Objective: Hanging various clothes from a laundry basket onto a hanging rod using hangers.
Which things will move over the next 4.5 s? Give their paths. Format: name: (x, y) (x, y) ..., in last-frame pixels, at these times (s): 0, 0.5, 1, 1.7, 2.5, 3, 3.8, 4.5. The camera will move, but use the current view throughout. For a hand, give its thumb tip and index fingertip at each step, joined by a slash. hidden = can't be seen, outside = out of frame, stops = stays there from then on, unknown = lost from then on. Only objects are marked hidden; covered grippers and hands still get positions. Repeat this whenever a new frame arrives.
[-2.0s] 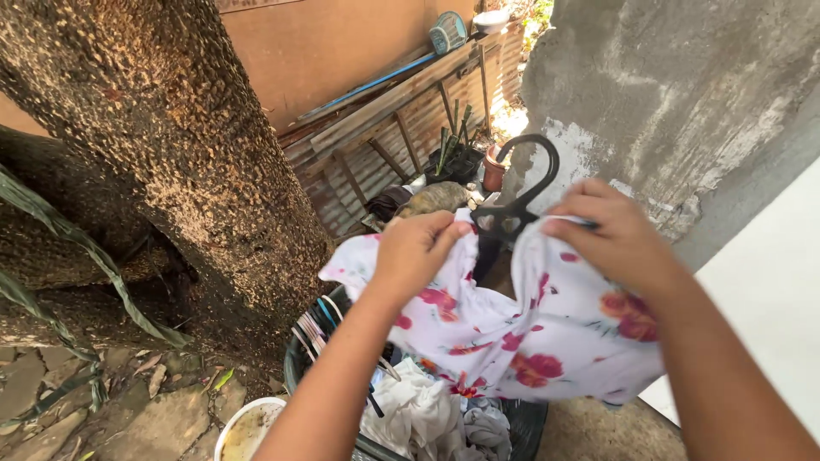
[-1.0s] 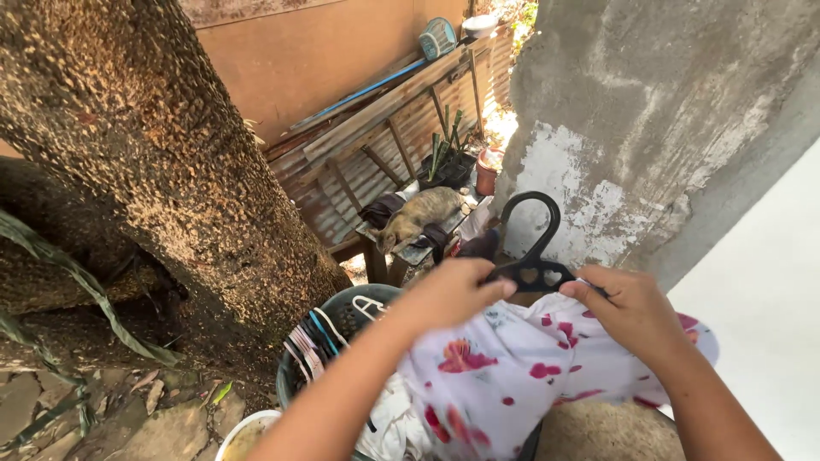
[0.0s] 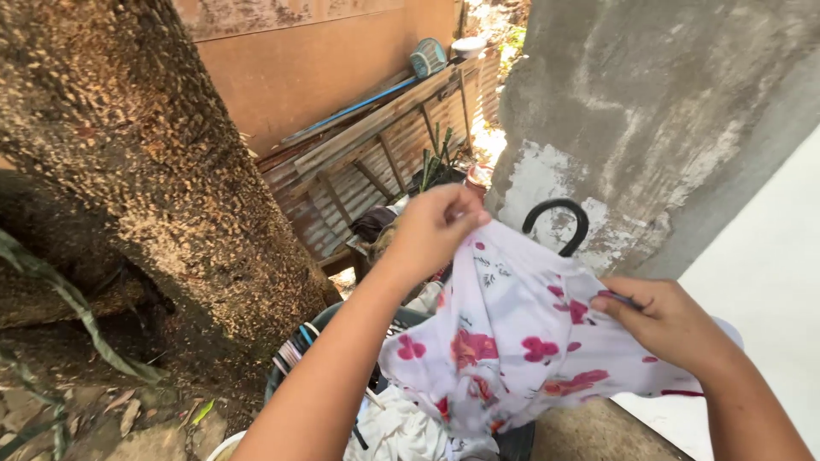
white floral shirt: (519, 339) (667, 299) outside outside hidden outside hidden hidden
black plastic hanger: (564, 230) outside outside hidden hidden hidden hidden hidden
left hand: (486, 218)/(473, 220) (602, 196)/(606, 181) (698, 226)/(718, 216) outside outside outside outside (404, 410)/(400, 386)
right hand: (597, 305)/(584, 298) (798, 256)/(794, 236) outside unknown

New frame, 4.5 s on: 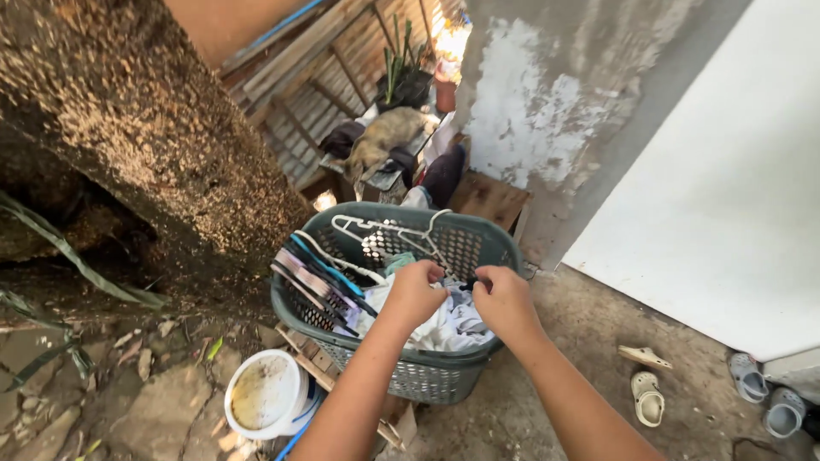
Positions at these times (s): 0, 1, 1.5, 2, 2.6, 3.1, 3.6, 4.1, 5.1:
off-white top: (429, 327) (429, 230) (392, 259) stops
pale lavender garment: (468, 320) (468, 320) (397, 342) (474, 268) (508, 223) (471, 249) (463, 195) (414, 142) (411, 273)
left hand: (448, 293)/(439, 275) (426, 251)/(423, 227) (444, 342)/(443, 339) (464, 266)/(464, 264) (494, 228)/(486, 208) (473, 222)/(470, 215) (467, 261)/(441, 198) (407, 230)/(415, 185) (440, 325)/(431, 312)
right hand: (478, 283)/(480, 270) (465, 342)/(457, 319) (471, 325)/(468, 313) (474, 304)/(461, 291) (510, 208)/(502, 203) (492, 268)/(492, 235) (476, 222)/(459, 213) (506, 388)/(496, 385) (463, 318)/(444, 314)

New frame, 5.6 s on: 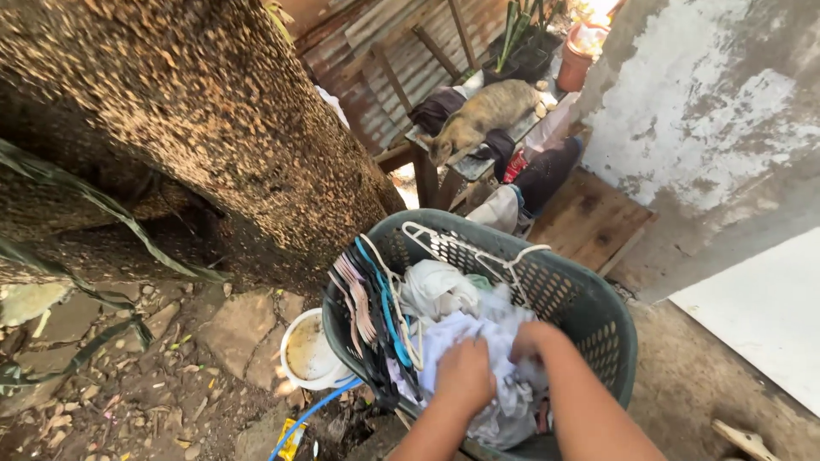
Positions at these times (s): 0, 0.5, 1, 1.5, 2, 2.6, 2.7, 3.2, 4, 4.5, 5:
white T-shirt: (515, 352) (530, 324) (621, 283) (528, 313) outside (506, 368) (515, 384) (587, 354) (427, 306) (485, 322) (460, 331)
cream plastic hanger: (395, 292) (395, 292) (395, 292) (395, 292) (395, 292) (395, 292) (395, 292) (395, 292) (395, 292) (395, 292) (378, 279)
pale lavender garment: (455, 348) outside stops
left hand: (487, 376)/(481, 356) (512, 345)/(504, 302) (524, 343)/(507, 268) (460, 253)/(450, 224) outside (562, 327)/(552, 302) (565, 351)/(558, 308) (497, 207)/(498, 205) (502, 343)/(511, 300) (520, 377)/(532, 358) (519, 373)/(531, 347)
right hand: (515, 360)/(526, 356) (541, 287)/(535, 292) (810, 194)/(803, 140) (660, 230)/(656, 214) unknown

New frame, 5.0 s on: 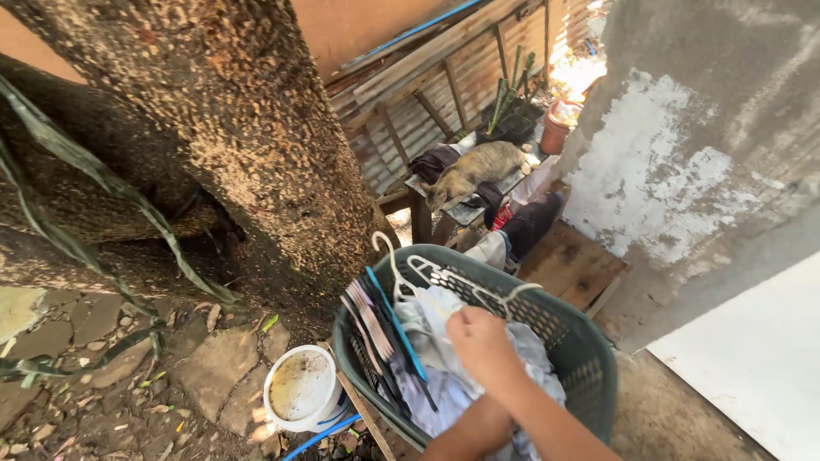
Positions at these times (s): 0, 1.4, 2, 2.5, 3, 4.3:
white T-shirt: (468, 356) (497, 364) (514, 333) (573, 325) (611, 285) outside
cream plastic hanger: (410, 284) (592, 309) (692, 349) (706, 318) outside hidden
left hand: (521, 404)/(534, 379) (476, 396)/(489, 379) (499, 282)/(520, 259) (639, 276)/(648, 251) outside unknown
right hand: (453, 318)/(456, 333) (710, 344)/(697, 357) outside (799, 381)/(763, 380) (606, 356)/(604, 330) unknown

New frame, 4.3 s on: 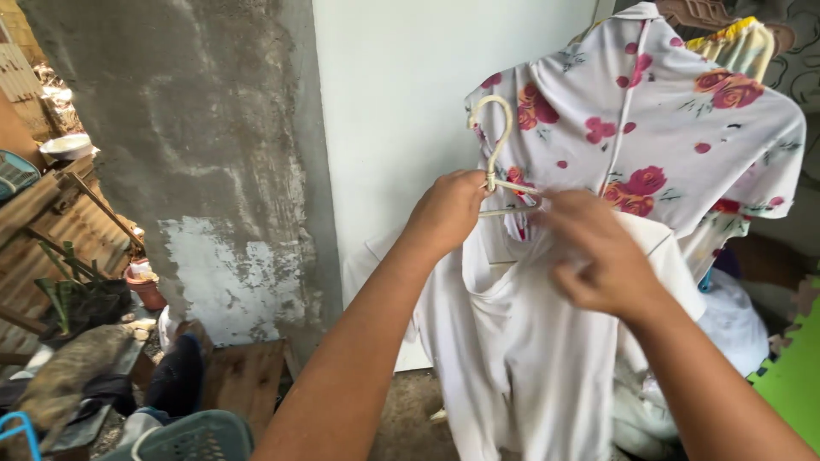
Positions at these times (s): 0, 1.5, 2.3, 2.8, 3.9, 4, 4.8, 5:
white T-shirt: (538, 339) (579, 295) (595, 225) (624, 205) hidden hidden hidden hidden
cream plastic hanger: (500, 192) (612, 116) (615, 58) (597, 59) hidden hidden hidden hidden
off-white top: hidden hidden hidden hidden outside outside (180, 444) (169, 402)
left hand: (482, 189)/(485, 190) (526, 159)/(510, 125) (533, 187)/(517, 168) (506, 259)/(492, 241) outside outside outside outside/(114, 456)
right hand: (563, 254)/(547, 221) (735, 175)/(750, 165) (707, 127)/(767, 82) (540, 249)/(546, 233) outside outside (199, 373)/(183, 352) (231, 310)/(236, 290)

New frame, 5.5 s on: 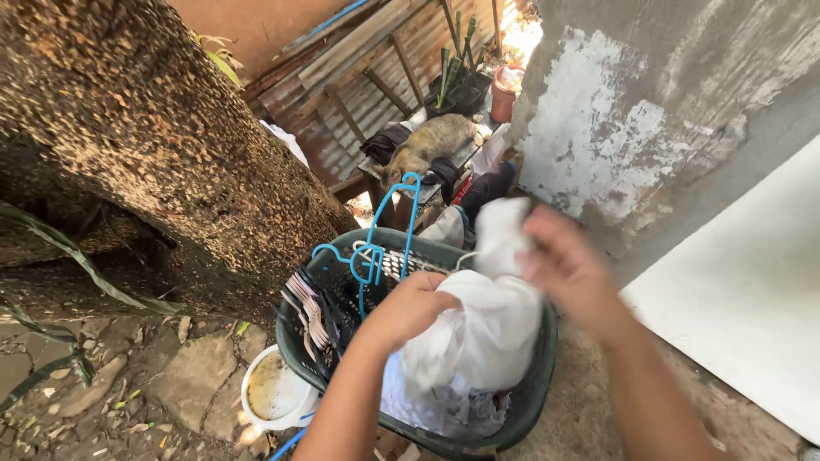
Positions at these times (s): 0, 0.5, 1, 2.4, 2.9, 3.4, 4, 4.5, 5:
off-white top: (484, 320) (487, 355) (477, 352) (414, 337) (446, 327) (451, 336) (444, 323) (448, 338) (447, 335)
blue plastic hanger: (384, 243) (384, 243) (384, 243) (384, 243) (384, 243) (384, 243) (378, 232) (363, 246) (384, 252)
left hand: (461, 305)/(470, 302) (472, 320)/(439, 299) (467, 331)/(466, 345) (344, 305)/(380, 286) (390, 321)/(391, 294) (415, 315)/(420, 305) (407, 302)/(402, 290) (423, 315)/(425, 298) (429, 321)/(428, 300)
right hand: (531, 268)/(539, 221) (501, 305)/(487, 307) (497, 312)/(500, 289) (480, 330)/(469, 324) (556, 260)/(549, 266) (439, 258)/(443, 248) (384, 187)/(383, 196) (361, 200)/(352, 194) (452, 273)/(454, 265)

